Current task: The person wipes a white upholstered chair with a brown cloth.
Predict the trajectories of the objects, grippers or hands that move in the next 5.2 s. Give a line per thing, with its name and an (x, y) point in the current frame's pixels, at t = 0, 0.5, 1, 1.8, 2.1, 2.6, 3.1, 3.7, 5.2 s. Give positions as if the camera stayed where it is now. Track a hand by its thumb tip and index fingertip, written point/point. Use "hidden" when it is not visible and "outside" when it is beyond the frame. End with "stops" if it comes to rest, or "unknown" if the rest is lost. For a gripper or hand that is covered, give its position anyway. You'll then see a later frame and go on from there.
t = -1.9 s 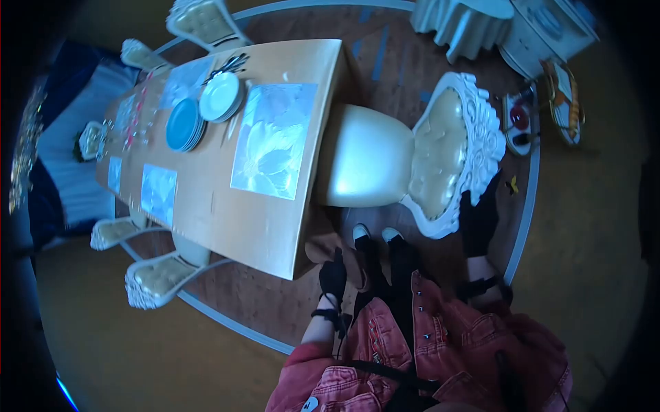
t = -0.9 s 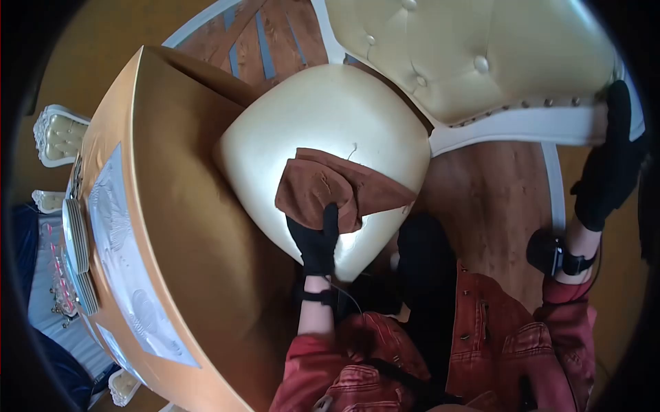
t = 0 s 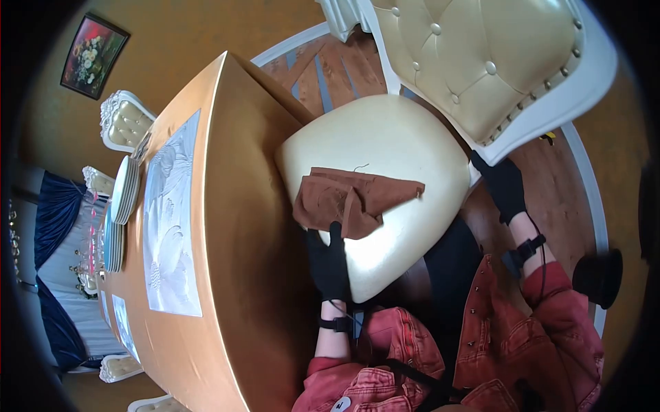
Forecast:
brown cloth: (349, 202) (364, 195) (385, 148) (412, 124) (415, 125) (418, 130) (426, 130) (423, 149) (397, 220)
white upholstered chair: (390, 180) (393, 169) (405, 185) stops
left hand: (345, 235)/(320, 225) (356, 224)/(325, 216) (355, 224)/(327, 217) (432, 138)/(431, 130) (434, 136)/(433, 130) (435, 151)/(432, 138) (381, 235)/(346, 230) unknown
right hand: (482, 153)/(489, 152) (487, 210)/(486, 202) (400, 162)/(391, 145) (431, 141)/(421, 116) (433, 140)/(423, 117) (434, 143)/(424, 117) (428, 153)/(425, 128) (431, 176)/(424, 150) (455, 171)/(445, 149)

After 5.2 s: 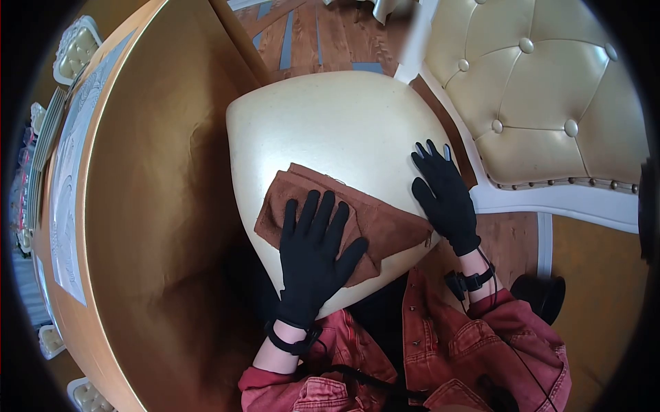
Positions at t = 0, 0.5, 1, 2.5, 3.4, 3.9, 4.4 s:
brown cloth: (335, 221) (332, 220) (330, 219) (337, 142) (325, 201) (313, 197) (348, 149)
right hand: (425, 180)/(420, 150) (424, 180)/(419, 152) (424, 179)/(419, 150) (425, 179)/(422, 150) (429, 174)/(431, 142) (345, 253)/(327, 211) (345, 195)/(342, 151)

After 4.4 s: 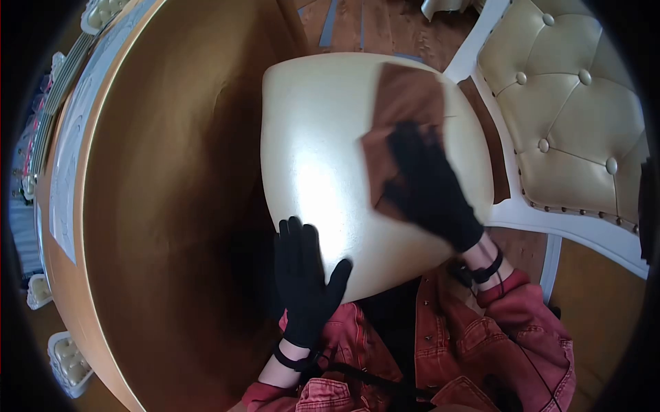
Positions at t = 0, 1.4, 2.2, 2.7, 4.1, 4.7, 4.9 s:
brown cloth: (405, 139) (352, 221) (466, 169) (464, 168) hidden (464, 168) (462, 167)
left hand: (348, 269)/(313, 234) (332, 277)/(295, 248) unknown
right hand: (394, 187)/(399, 140) (394, 276)/(380, 233) (469, 176)/(490, 140) (456, 179)/(471, 139) unknown

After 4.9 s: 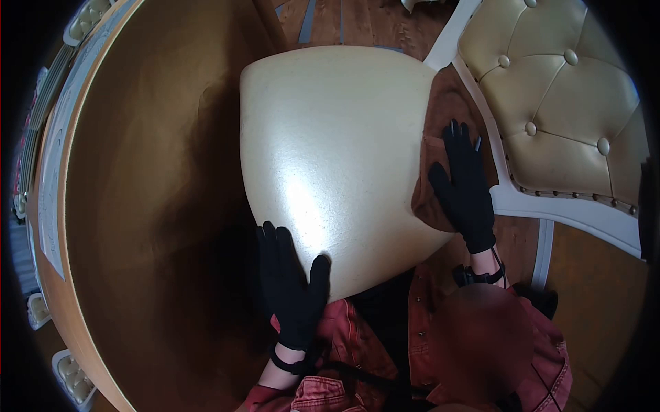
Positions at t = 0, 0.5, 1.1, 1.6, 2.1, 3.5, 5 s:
brown cloth: (447, 150) (441, 148) (429, 141) (376, 146) (313, 236) (389, 169) (460, 153)
left hand: (325, 263)/(289, 234) (324, 262)/(286, 233) (327, 260)/(293, 234) (289, 267)/(267, 237) (312, 271)/(270, 249) (409, 216)/(416, 166) (323, 267)/(311, 232)

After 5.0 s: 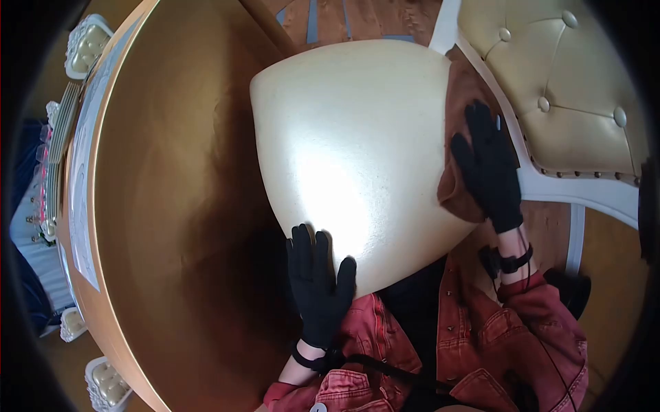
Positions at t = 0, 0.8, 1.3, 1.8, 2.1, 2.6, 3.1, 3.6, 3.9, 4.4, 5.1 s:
brown cloth: (470, 139) (401, 177) (421, 156) (451, 131) (339, 206) (342, 198) (432, 111) (433, 110) (413, 94) (430, 136) (401, 153)
right hand: (452, 154)/(463, 115) (405, 223)/(399, 181) (415, 180)/(412, 138) (431, 151)/(429, 111) (367, 239)/(343, 204) (370, 224)/(352, 189) (431, 114)/(425, 82) (447, 113)/(435, 80) (423, 104)/(412, 66) (478, 144)/(472, 105) (483, 207)/(496, 165)

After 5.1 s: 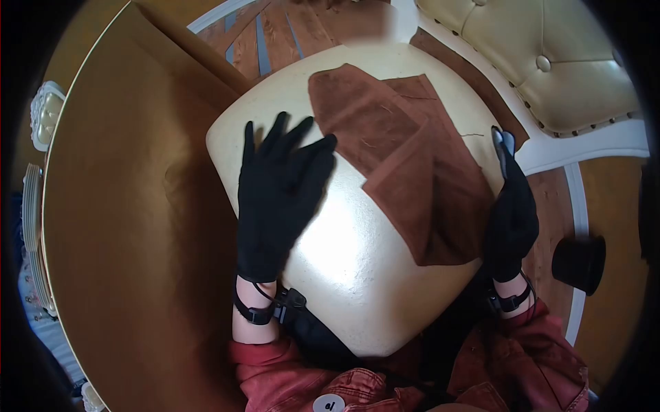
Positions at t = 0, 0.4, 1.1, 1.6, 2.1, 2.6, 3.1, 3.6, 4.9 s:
brown cloth: (407, 165) (408, 177) (398, 231) (285, 165) (401, 234) (307, 203) (329, 177) (397, 238) (461, 153)
left hand: (336, 165)/(336, 141) (405, 147)/(386, 100) (441, 264)/(449, 214) (306, 170)/(290, 133) (419, 270)/(435, 225) (328, 218)/(328, 177) (350, 182)/(339, 142) (414, 278)/(426, 233) (261, 204)/(250, 172)
right hand: (499, 201)/(504, 155) (470, 198)/(467, 140) (521, 150)/(535, 124) (508, 159)/(527, 130) (509, 151)/(512, 118) (499, 162)/(509, 132) (503, 160)/(511, 126) (520, 173)/(516, 139) (469, 151)/(471, 113)

